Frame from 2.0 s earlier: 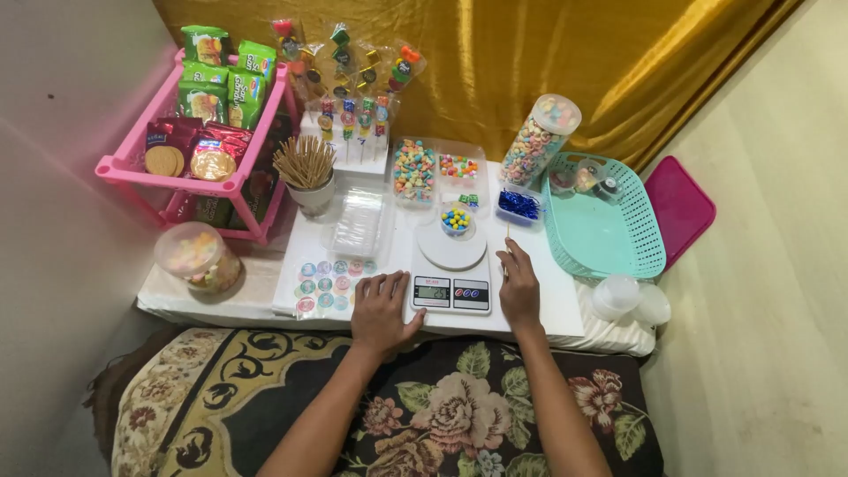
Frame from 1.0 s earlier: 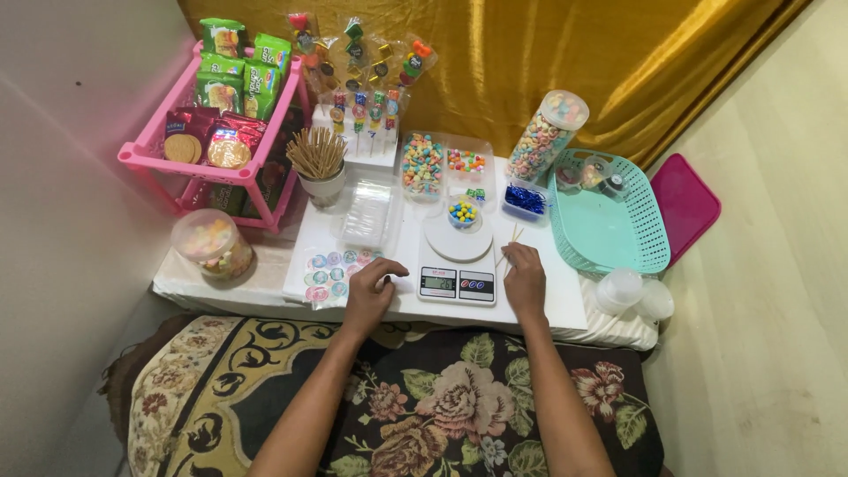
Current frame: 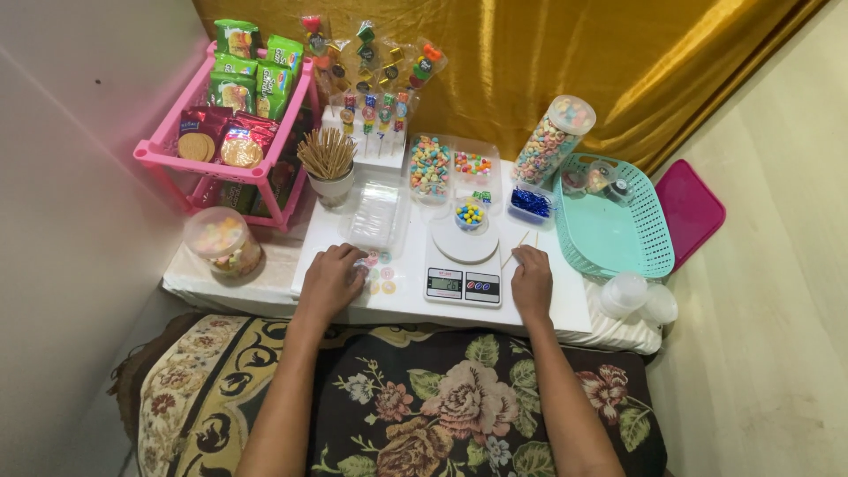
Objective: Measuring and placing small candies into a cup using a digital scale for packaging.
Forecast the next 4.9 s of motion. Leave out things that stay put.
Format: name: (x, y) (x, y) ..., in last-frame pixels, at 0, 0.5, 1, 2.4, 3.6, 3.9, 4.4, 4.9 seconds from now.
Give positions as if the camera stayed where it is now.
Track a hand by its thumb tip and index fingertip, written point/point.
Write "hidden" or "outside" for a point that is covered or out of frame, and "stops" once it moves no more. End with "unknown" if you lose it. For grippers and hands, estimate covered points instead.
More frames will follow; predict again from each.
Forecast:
small clear cup of colorful candies: (469, 216) (469, 216) (467, 219) (465, 318) (464, 317) (461, 318) (461, 318) (465, 284)
left hand: (363, 273)/(366, 258) (434, 228)/(415, 225) (446, 207)/(440, 199) (458, 343)/(467, 298) (446, 332)/(460, 297) (447, 331)/(457, 300) (448, 330)/(456, 298) (434, 308)/(439, 272)
right hand: (525, 268)/(513, 253) (518, 265)/(509, 258) (518, 266)/(509, 259) (458, 319)/(469, 289) (458, 326)/(470, 298) (456, 325)/(466, 306) (458, 327)/(467, 305) (454, 300)/(473, 284)

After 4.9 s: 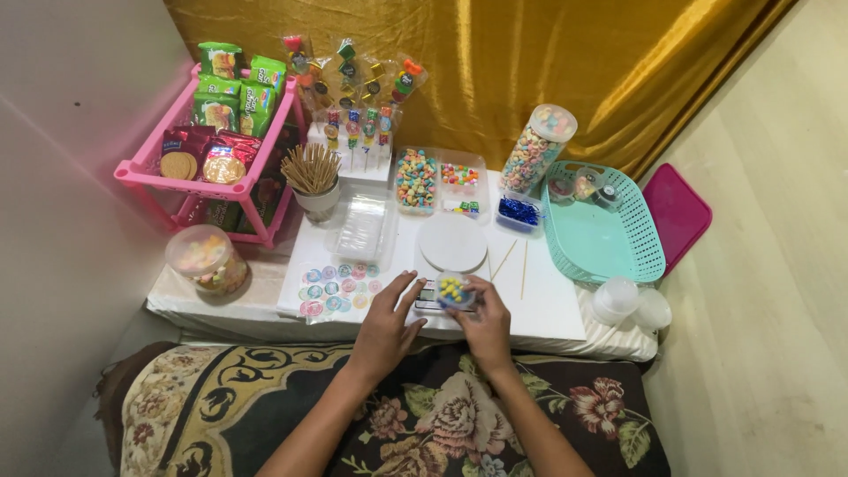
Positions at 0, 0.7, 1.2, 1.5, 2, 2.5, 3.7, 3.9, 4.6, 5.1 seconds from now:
small clear cup of colorful candies: (454, 291) (461, 237) stops
left hand: (424, 316)/(427, 279) (402, 302)/(400, 287) (388, 299)/(388, 288) (383, 299)/(385, 287) (348, 287)/(355, 264) (351, 297)/(352, 279) (353, 284)/(350, 279) (352, 284)/(349, 278) (345, 276)/(346, 276) (383, 289)/(384, 286)
right hand: (444, 307)/(464, 291) (454, 253)/(473, 238) (537, 280)/(547, 276) (529, 281)/(540, 275) (529, 279)/(537, 275) (530, 283)/(536, 277) (401, 323)/(400, 296) (364, 366)/(360, 315) (375, 355)/(365, 315) (406, 314)/(404, 290)

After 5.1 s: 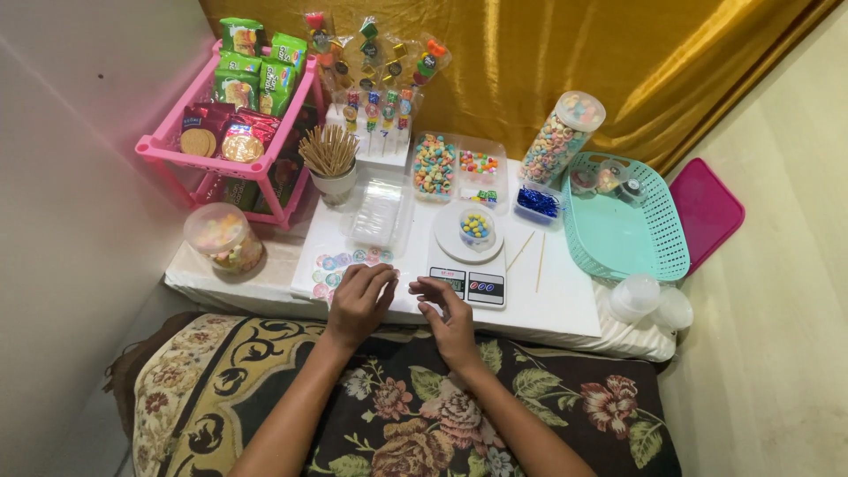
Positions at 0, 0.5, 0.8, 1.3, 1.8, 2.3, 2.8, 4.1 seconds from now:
small round sticker: (395, 273) (430, 284) (439, 283) (461, 273) (490, 249) (483, 220) (479, 220) (474, 218)
left hand: (395, 274)/(396, 271) (431, 296)/(433, 285) (431, 298)/(438, 281) (423, 297)/(427, 266) (418, 297)/(416, 276) stops
right hand: (418, 300)/(416, 276) (424, 296)/(434, 280) (439, 287)/(446, 280) (462, 273)/(468, 266) (493, 250)/(492, 248) (485, 222)/(487, 219) (478, 222)/(483, 218) (462, 242)/(476, 219)

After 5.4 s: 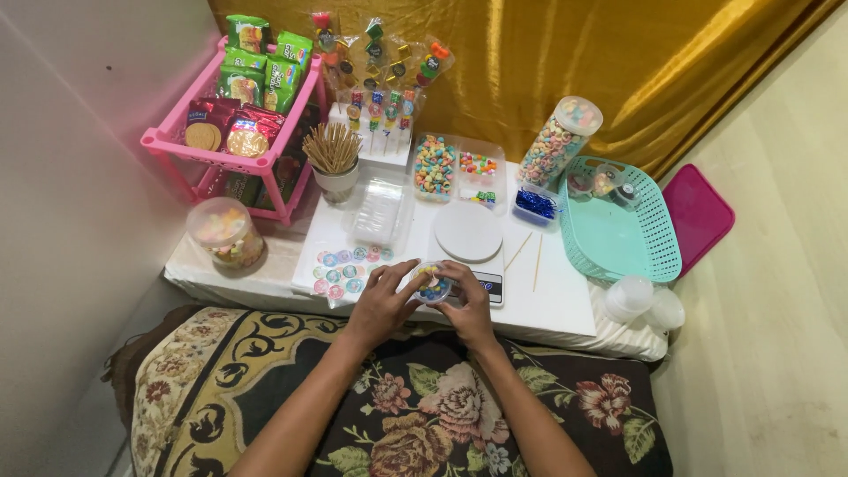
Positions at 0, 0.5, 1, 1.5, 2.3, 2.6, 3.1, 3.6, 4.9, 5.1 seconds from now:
small clear cup of colorful candies: (432, 284) (433, 283) (432, 285) (457, 269) (585, 222) (582, 220) (583, 211) stops
small round sticker: (432, 277) (433, 277) (432, 278) (458, 264) (586, 218) (582, 215) (583, 205) stops
left hand: (420, 297)/(430, 270) (418, 294)/(427, 274) (418, 294)/(429, 274) (424, 291)/(419, 261) (428, 303)/(422, 268) (428, 302)/(421, 269) (425, 301)/(420, 271) (424, 299)/(419, 276) (408, 285)/(404, 283) (406, 284)/(403, 282)
right hand: (423, 300)/(434, 272) (424, 300)/(437, 283) (423, 299)/(434, 278) (451, 279)/(463, 271) (583, 236)/(596, 227) (587, 232)/(589, 223) (588, 229)/(581, 214) (600, 214)/(588, 202) (547, 286)/(547, 273) (548, 290)/(547, 285)

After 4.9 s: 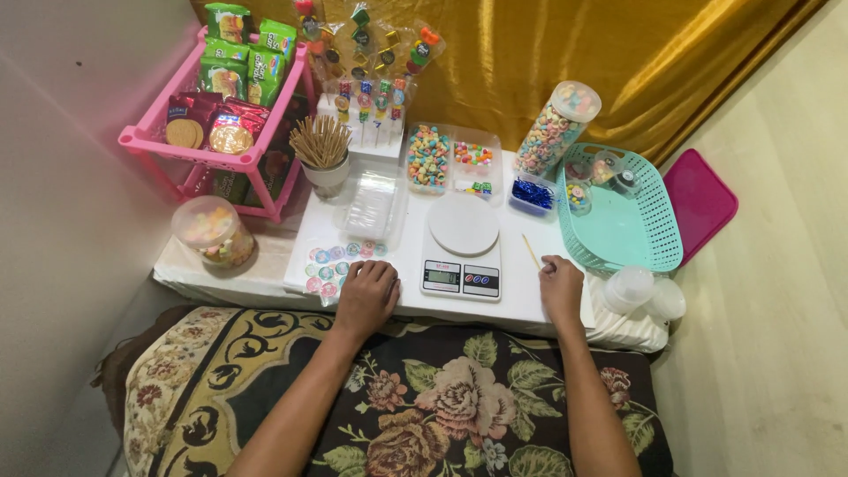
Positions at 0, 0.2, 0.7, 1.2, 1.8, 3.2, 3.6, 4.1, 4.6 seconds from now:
pair of wooden skewers: (533, 254) (533, 259) (529, 274) (534, 267) stops
empty clear plastic cup with hinged lid: (629, 288) (629, 288) (629, 288) (629, 288) (629, 288) (607, 264) (473, 277) (427, 302) (417, 284)
empty clear plastic cup with hinged lid: hidden hidden hidden hidden hidden (570, 286) (544, 340) stops
left hand: (399, 279)/(394, 278) (397, 279)/(393, 277) (396, 279)/(392, 277) (394, 279)/(391, 277) (394, 278)/(392, 276) (393, 277)/(393, 274) (412, 288)/(405, 253) (409, 288)/(416, 267) (400, 276)/(401, 253)
right hand: (541, 276)/(541, 262) (543, 280)/(541, 274) (542, 295)/(545, 299) (539, 286)/(541, 279) (585, 249)/(587, 249) (626, 255)/(615, 249) (497, 258)/(477, 252) (448, 294)/(440, 292) (536, 317)/(544, 311)

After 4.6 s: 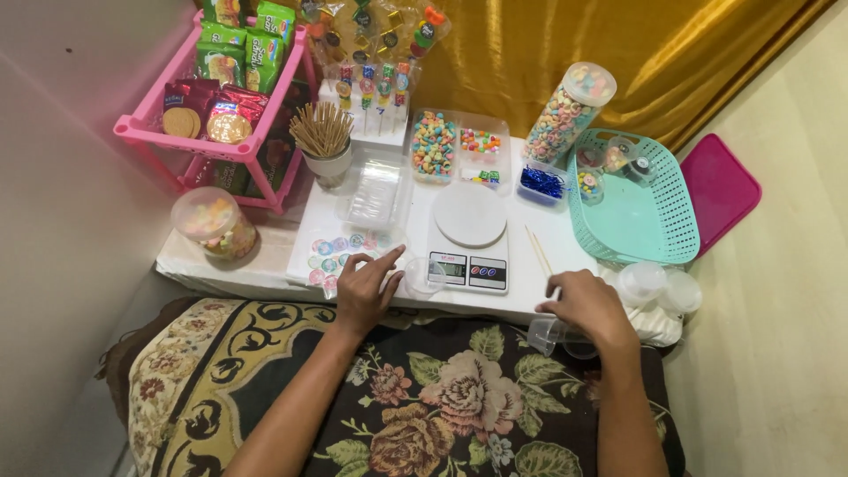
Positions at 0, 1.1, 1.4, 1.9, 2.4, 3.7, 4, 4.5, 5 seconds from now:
pair of wooden skewers: (542, 257) (542, 257) (542, 257) (542, 257) (542, 257) (542, 257) (542, 257) (530, 231) (530, 227)
empty clear plastic cup with hinged lid: (420, 276) (413, 258) (414, 256) (413, 255) (414, 258) (413, 258) (425, 245) (459, 197) (462, 192)
empty clear plastic cup with hinged lid: (547, 334) (556, 294) (644, 239) (672, 255) (655, 267) (637, 277) stops
left hand: (402, 267)/(403, 244) (394, 266)/(389, 231) (392, 267)/(387, 232) (392, 265)/(387, 232) (394, 265)/(391, 230) (392, 265)/(388, 230) (405, 270)/(391, 223) (452, 232)/(428, 180) (454, 231)/(442, 188)
right hand: (542, 309)/(551, 303) (580, 284)/(567, 272) (660, 257)/(674, 227) (647, 263)/(692, 254) (631, 263)/(674, 269) (568, 252)/(612, 244) (528, 258)/(549, 235) (534, 259)/(536, 255) (535, 255)/(538, 254)

